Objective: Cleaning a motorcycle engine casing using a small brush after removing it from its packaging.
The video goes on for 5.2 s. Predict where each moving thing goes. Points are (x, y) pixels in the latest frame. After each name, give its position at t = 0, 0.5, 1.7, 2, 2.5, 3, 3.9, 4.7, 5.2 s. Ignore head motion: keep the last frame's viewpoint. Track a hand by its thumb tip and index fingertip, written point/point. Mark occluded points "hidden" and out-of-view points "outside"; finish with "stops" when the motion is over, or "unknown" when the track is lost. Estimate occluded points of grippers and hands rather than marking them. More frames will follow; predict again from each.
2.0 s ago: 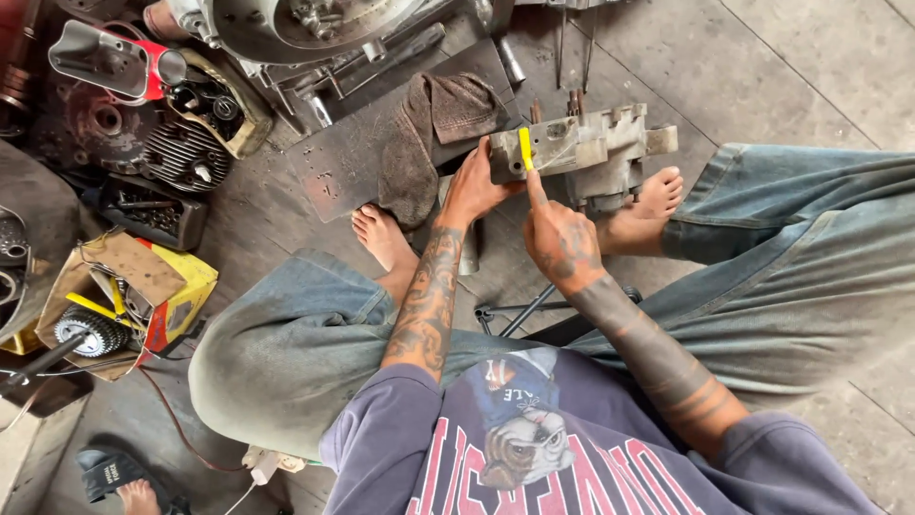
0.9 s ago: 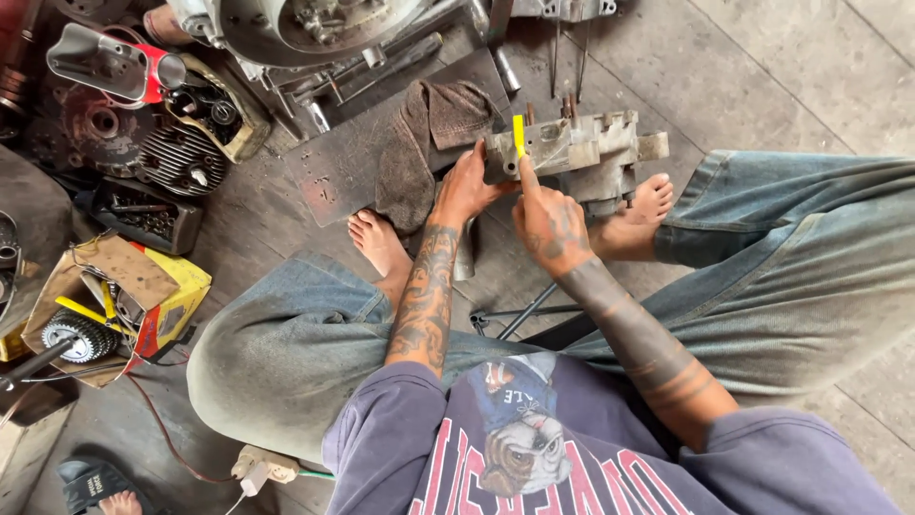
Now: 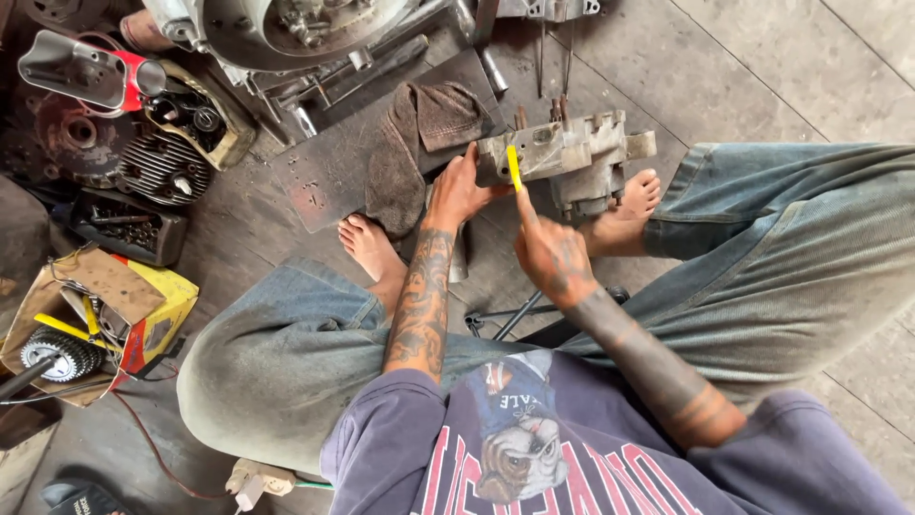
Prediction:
small yellow brush: (516, 179) (520, 184) (510, 166) (504, 165) (501, 199) (506, 154) (507, 195) (529, 207) (553, 162)
right hand: (525, 235)/(524, 185) (527, 237)/(526, 190) (514, 226)/(515, 181) (512, 226)/(513, 182) (512, 251)/(510, 199) (507, 220)/(512, 168) (519, 247)/(516, 194) (553, 254)/(543, 205) (587, 206)/(569, 157)

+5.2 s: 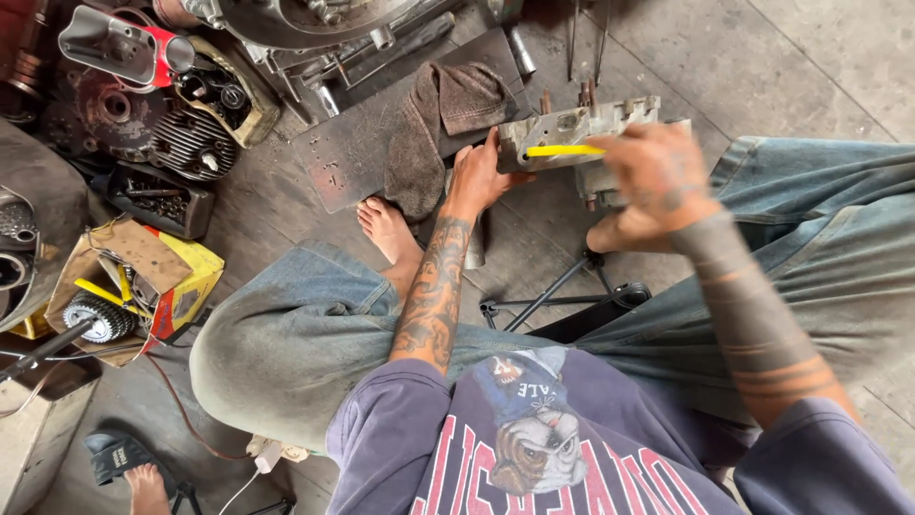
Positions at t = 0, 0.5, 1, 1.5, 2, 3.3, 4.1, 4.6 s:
small yellow brush: (575, 149) (625, 117) (580, 145) (607, 110) (594, 122) (592, 126) (595, 99) (547, 139)
grey metal engine casing: (592, 142) (594, 143) (591, 144) (593, 143) (594, 142) (585, 148) (575, 134) (566, 142)
left hand: (535, 176)/(500, 136) (532, 177)/(502, 135) (532, 179)/(503, 135) (532, 181)/(500, 140) (530, 179)/(500, 141) (528, 179)/(489, 133) (514, 176)/(479, 128) (515, 175)/(481, 132)
right hand: (610, 194)/(592, 143) (655, 117)/(627, 111) (623, 118)/(600, 124) (639, 92)/(618, 101) (638, 93)/(611, 105) (617, 120)/(609, 117) (617, 87)/(603, 91) (576, 120)/(559, 118)

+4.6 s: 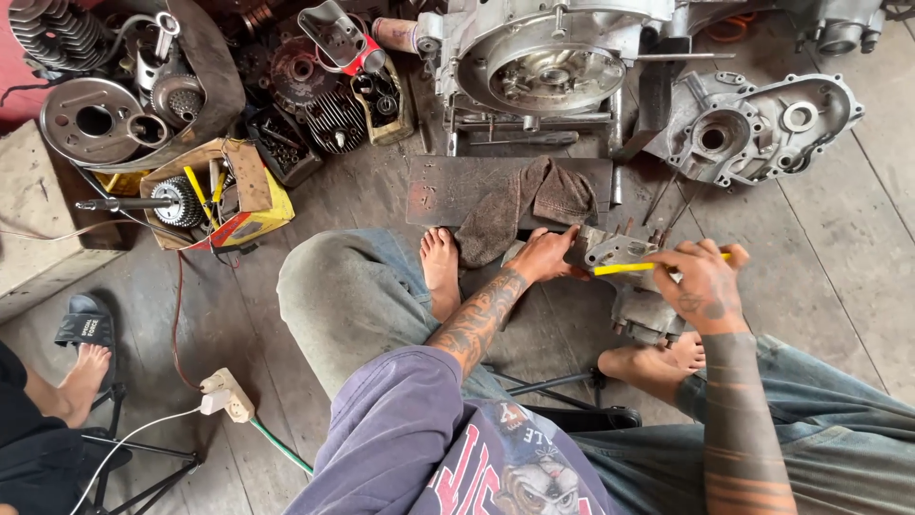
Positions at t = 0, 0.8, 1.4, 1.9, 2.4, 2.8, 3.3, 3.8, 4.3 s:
small yellow brush: (639, 266) (647, 256) (634, 275) (672, 276) (675, 275) (700, 276) (679, 279) (741, 276) (682, 280)
grey metal engine casing: (642, 279) (644, 271) (642, 285) (655, 295) stops
right hand: (670, 266)/(658, 257) (661, 265)/(661, 255) (654, 274)/(664, 273) (682, 277)/(690, 275) (685, 276)/(692, 274) (709, 275)/(720, 270) (690, 286)/(703, 282) (739, 277)/(751, 279) (698, 285)/(712, 282)

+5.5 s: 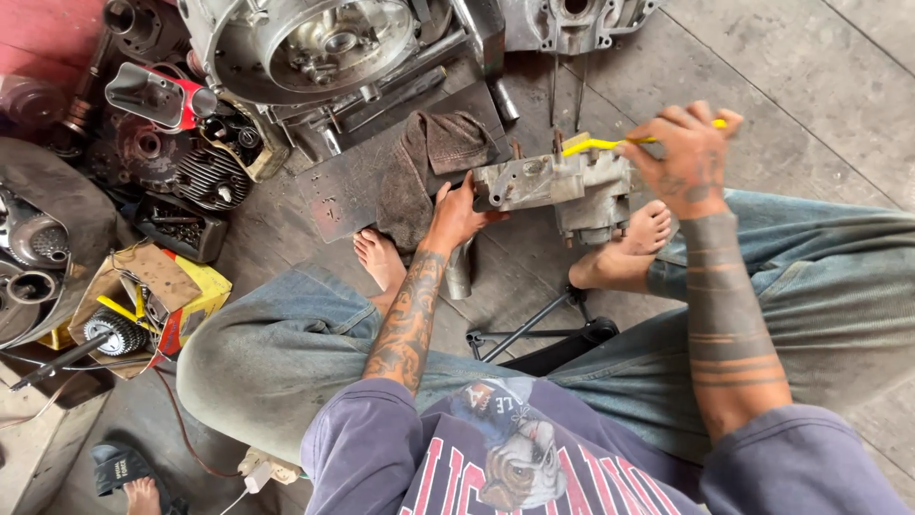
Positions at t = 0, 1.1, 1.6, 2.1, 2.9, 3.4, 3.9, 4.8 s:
small yellow brush: (608, 145) (602, 142) (576, 156) (608, 139) (579, 149) (599, 145) (580, 164) (561, 163)
left hand: (514, 214)/(482, 176) (512, 213)/(481, 176) (514, 215)/(481, 174) (513, 215)/(480, 173) (513, 213)/(482, 174) (512, 214)/(484, 177) (516, 220)/(483, 158) (511, 218)/(499, 159)
right hand: (611, 148)/(623, 146) (607, 142)/(619, 140) (594, 147)/(608, 147) (616, 139)/(631, 137) (596, 140)/(612, 141) (611, 139)/(625, 141) (593, 196)/(587, 158) (585, 190)/(565, 160)

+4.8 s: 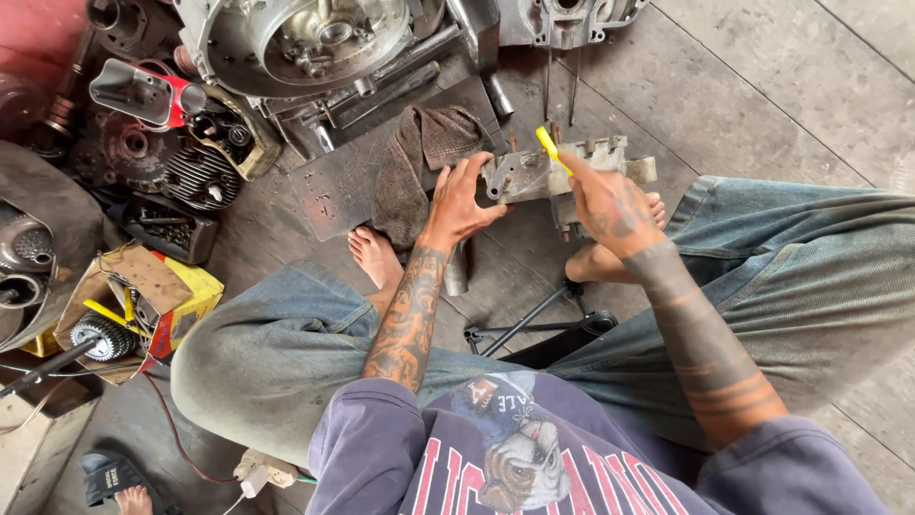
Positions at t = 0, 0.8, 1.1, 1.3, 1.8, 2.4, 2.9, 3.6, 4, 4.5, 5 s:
small yellow brush: (555, 154) (564, 169) (535, 174) (531, 148) (534, 156) (573, 132) (561, 128) (580, 110) (593, 107) (548, 192) (531, 181)
right hand: (579, 182)/(559, 152) (580, 195)/(566, 172) (557, 207)/(550, 170) (554, 201)/(543, 153) (556, 207)/(544, 159) (600, 131)/(584, 123) (575, 114)/(570, 121) (591, 92)/(593, 93) (608, 90)/(614, 92) (558, 226)/(563, 192) (552, 198)/(562, 173)

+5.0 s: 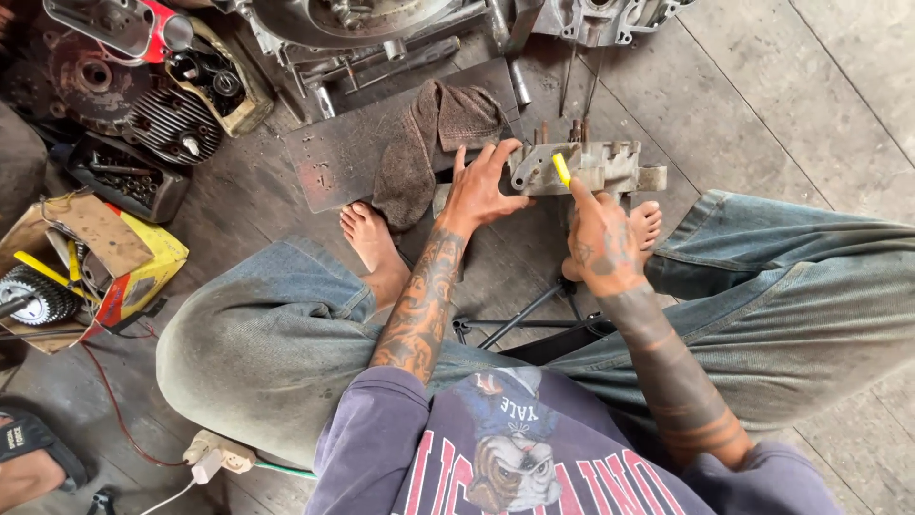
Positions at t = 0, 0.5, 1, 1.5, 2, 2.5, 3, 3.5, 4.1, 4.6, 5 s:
small yellow brush: (565, 176) (570, 144) (570, 189) (572, 150) (612, 177) (633, 125) (575, 170) (631, 133) (584, 162) (639, 124) (646, 128)
right hand: (587, 195)/(596, 171) (571, 205)/(573, 159) (579, 201)/(590, 188) (579, 190)/(593, 184) (632, 190)/(597, 175) (641, 114)/(639, 119) (598, 158)/(599, 156) (640, 134)/(642, 130) (611, 148)/(614, 144) (643, 132)/(646, 128) (649, 138)/(650, 135)

